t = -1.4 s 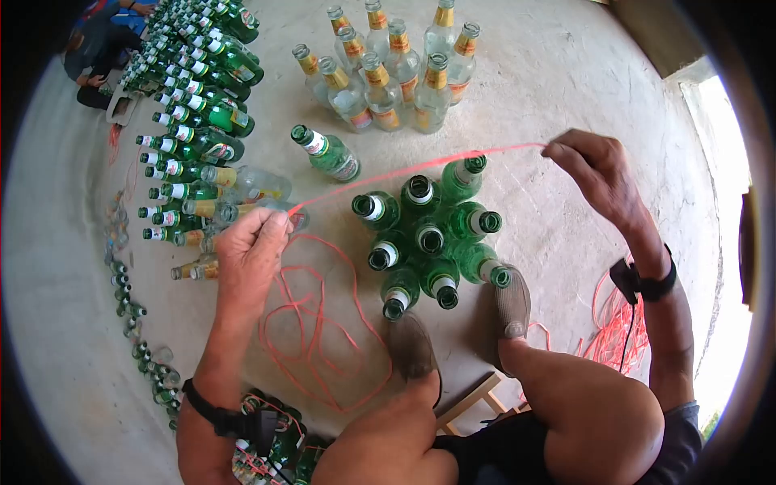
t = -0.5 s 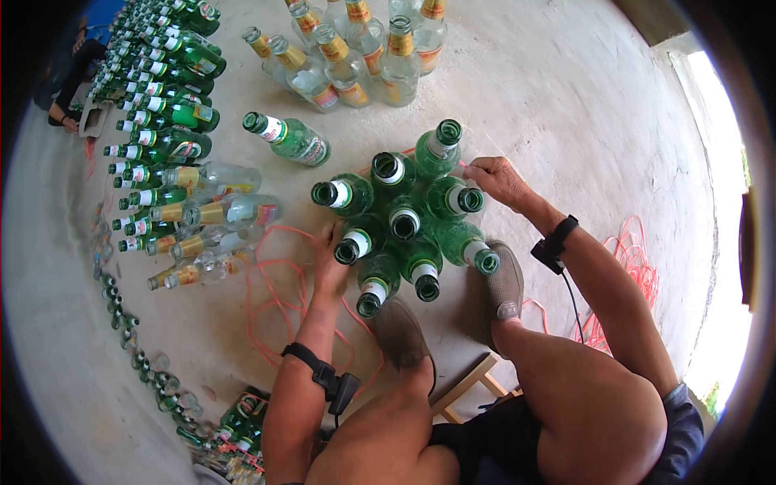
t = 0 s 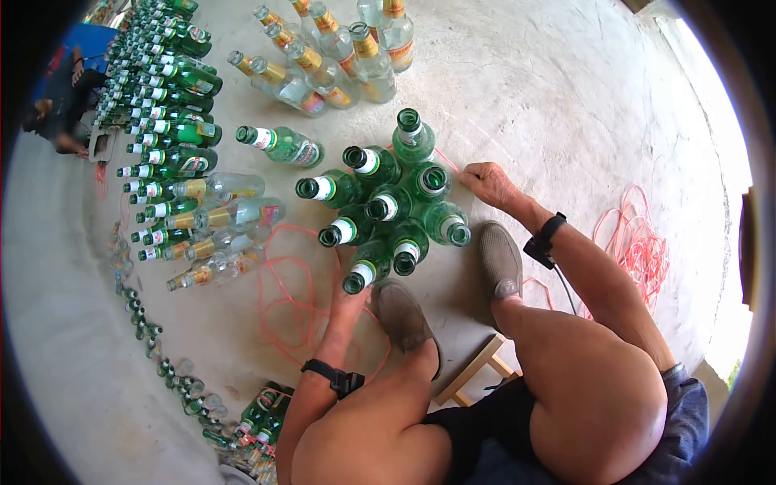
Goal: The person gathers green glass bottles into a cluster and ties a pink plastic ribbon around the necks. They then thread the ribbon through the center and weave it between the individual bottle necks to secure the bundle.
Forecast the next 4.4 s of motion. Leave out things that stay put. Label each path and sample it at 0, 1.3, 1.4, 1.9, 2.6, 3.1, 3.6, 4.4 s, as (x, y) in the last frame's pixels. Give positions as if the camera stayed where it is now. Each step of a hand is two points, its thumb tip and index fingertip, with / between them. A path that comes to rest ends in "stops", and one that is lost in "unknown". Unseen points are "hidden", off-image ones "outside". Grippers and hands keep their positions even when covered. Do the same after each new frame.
pink plastic ribbon: (303, 267) (299, 284) (287, 282) (292, 296) (314, 302) (360, 314) (383, 329) (396, 311)
left hand: (364, 277)/(369, 281) (290, 353)/(299, 359) (277, 345)/(285, 353) (347, 320)/(354, 328) (403, 284)/(410, 280) (430, 256)/(441, 255) (439, 249)/(449, 252) (456, 245)/(465, 252)
right hand: (463, 178)/(468, 184) (458, 196)/(457, 200) (457, 199)/(457, 203) (462, 203)/(463, 209) (466, 212)/(468, 216) (465, 223)/(467, 223) (467, 233)/(465, 228) (463, 240)/(464, 241)

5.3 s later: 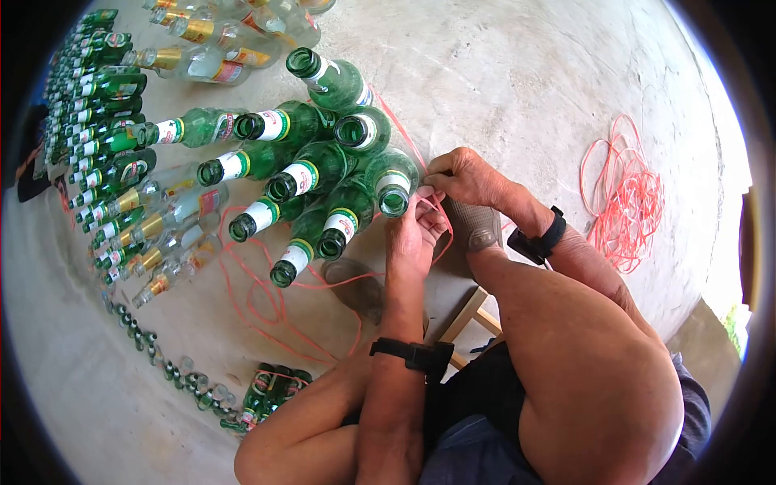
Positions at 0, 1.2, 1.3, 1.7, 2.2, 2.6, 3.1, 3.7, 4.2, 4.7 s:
left hand: (406, 189)/(429, 187) (417, 193)/(436, 187) (417, 193)/(437, 184) (419, 195)/(429, 188) (426, 194)/(431, 199) (420, 193)/(428, 205) (406, 201)/(423, 208) (399, 218)/(409, 186) (404, 202)/(405, 196) (407, 200)/(398, 201)
right hand: (432, 182)/(431, 185) (438, 212)/(431, 197) (438, 210)/(431, 198) (444, 202)/(433, 198) (433, 189)/(431, 186) (431, 191)/(428, 189) (421, 194)/(415, 192) (425, 194)/(416, 190) (425, 197)/(417, 194) (424, 199)/(418, 196)

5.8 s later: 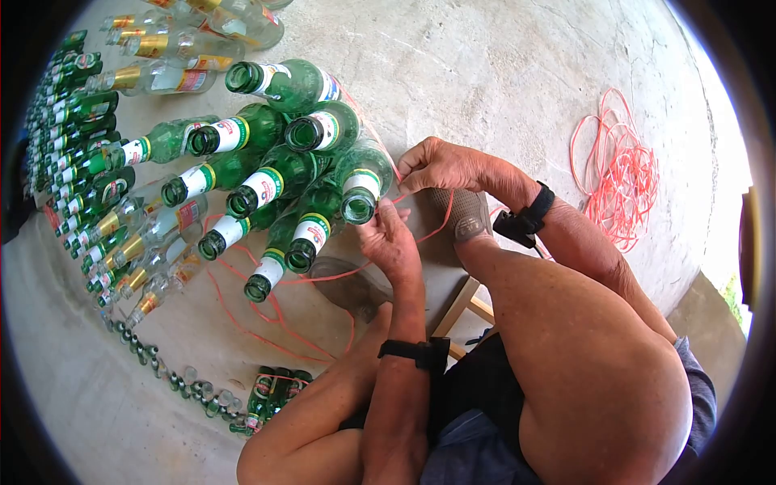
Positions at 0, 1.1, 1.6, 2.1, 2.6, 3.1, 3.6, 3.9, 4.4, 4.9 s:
pink plastic ribbon: (342, 275) (329, 272) (422, 189) (434, 193) (433, 189) (427, 189) (433, 196) (438, 218) (442, 228) (445, 241)
left hand: (385, 200)/(377, 193) (384, 207)/(376, 208) (385, 197)/(387, 191) (388, 182)/(394, 177) (391, 174)/(397, 174) (384, 188)/(388, 188) (383, 182)/(389, 182) (390, 181)/(391, 183) (389, 178)/(392, 180) (390, 180)/(393, 187)
right hand: (404, 193)/(398, 191) (395, 153)/(392, 157) (405, 161)/(414, 160) (403, 152)/(406, 149) (402, 148)/(407, 147) (399, 143)/(403, 144) (406, 152)/(400, 152) (405, 158)/(398, 157) (401, 162)/(395, 163) (397, 161)/(405, 171)

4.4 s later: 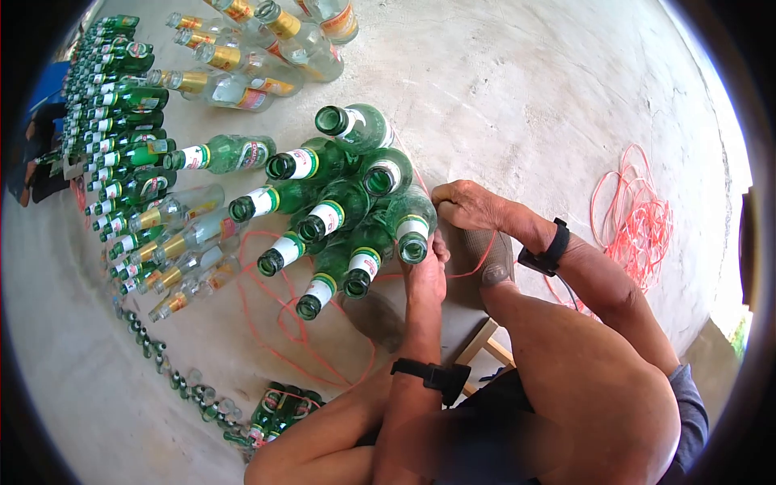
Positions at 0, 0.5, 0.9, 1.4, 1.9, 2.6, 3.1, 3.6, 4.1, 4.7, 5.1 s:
pink plastic ribbon: (472, 272) (473, 284) (472, 284) (474, 280) (474, 263) (471, 248) (474, 267) (471, 286) (475, 295) (476, 273) (478, 271)
right hand: (442, 209)/(435, 209) (439, 207)/(444, 217) (438, 204)/(452, 215) (441, 208)/(446, 217) (448, 211)/(441, 211) (445, 206)/(446, 208) (451, 215)/(455, 215) (460, 239)/(466, 240) (460, 244)/(463, 248) (456, 218)/(460, 219) (460, 214)/(466, 216)

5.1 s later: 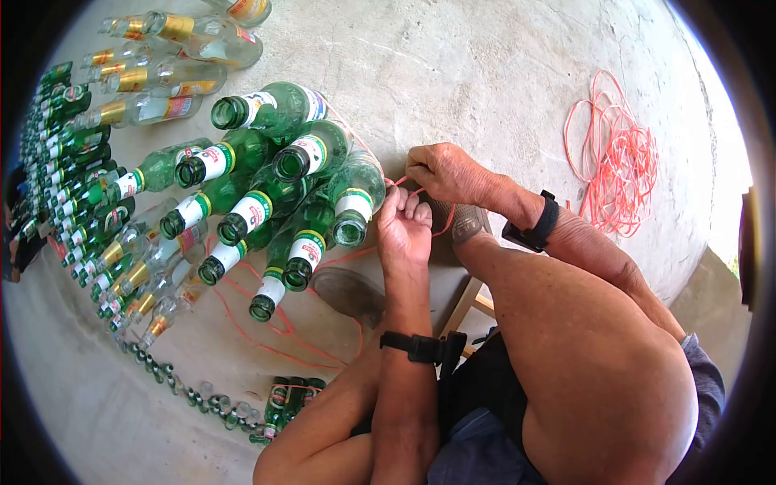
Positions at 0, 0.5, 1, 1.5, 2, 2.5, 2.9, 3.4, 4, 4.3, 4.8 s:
right hand: (413, 171)/(421, 172) (402, 175)/(410, 176) (389, 173)/(391, 181) (393, 178)/(391, 185) (389, 176)/(389, 177) (392, 178)/(387, 187) (392, 180)/(391, 189) (390, 180)/(388, 188) (386, 172)/(388, 184) stops

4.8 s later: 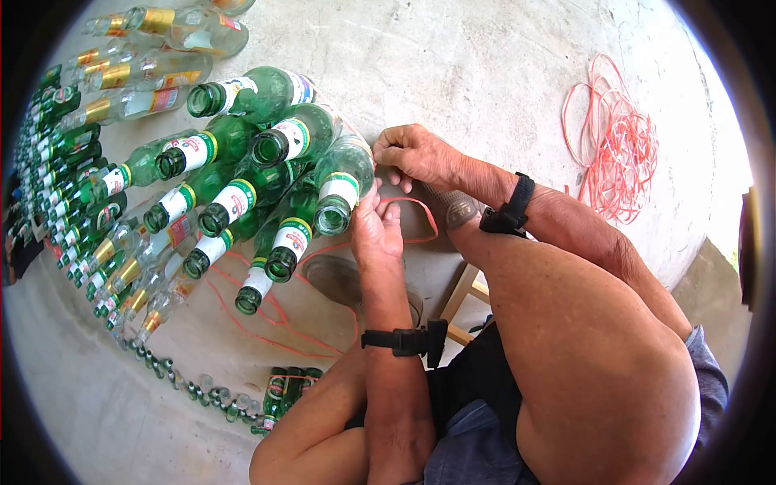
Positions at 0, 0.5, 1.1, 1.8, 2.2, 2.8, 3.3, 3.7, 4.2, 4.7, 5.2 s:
pink plastic ribbon: (433, 222) (437, 227) (341, 250) (340, 249) (341, 249) (340, 248) (340, 250) (320, 258) (289, 285) (286, 321) (282, 305)
left hand: (368, 176)/(365, 172) (371, 183)/(371, 181) (393, 180)/(398, 184) (404, 177)/(403, 182) (401, 178)/(401, 181) (395, 174)/(402, 180) (406, 190)/(414, 196) (371, 200)/(368, 201) (371, 214)/(338, 213) (393, 231)/(307, 222) (349, 216)/(298, 203)
right hand: (374, 155)/(375, 163) (381, 158)/(381, 165) (383, 172)/(382, 157) (387, 173)/(380, 161) (391, 172)/(380, 160) (391, 171)/(385, 161) (392, 182)/(395, 175) (399, 186)/(399, 181) (403, 226)/(417, 218) (371, 276)/(394, 272) (310, 241)/(319, 233)

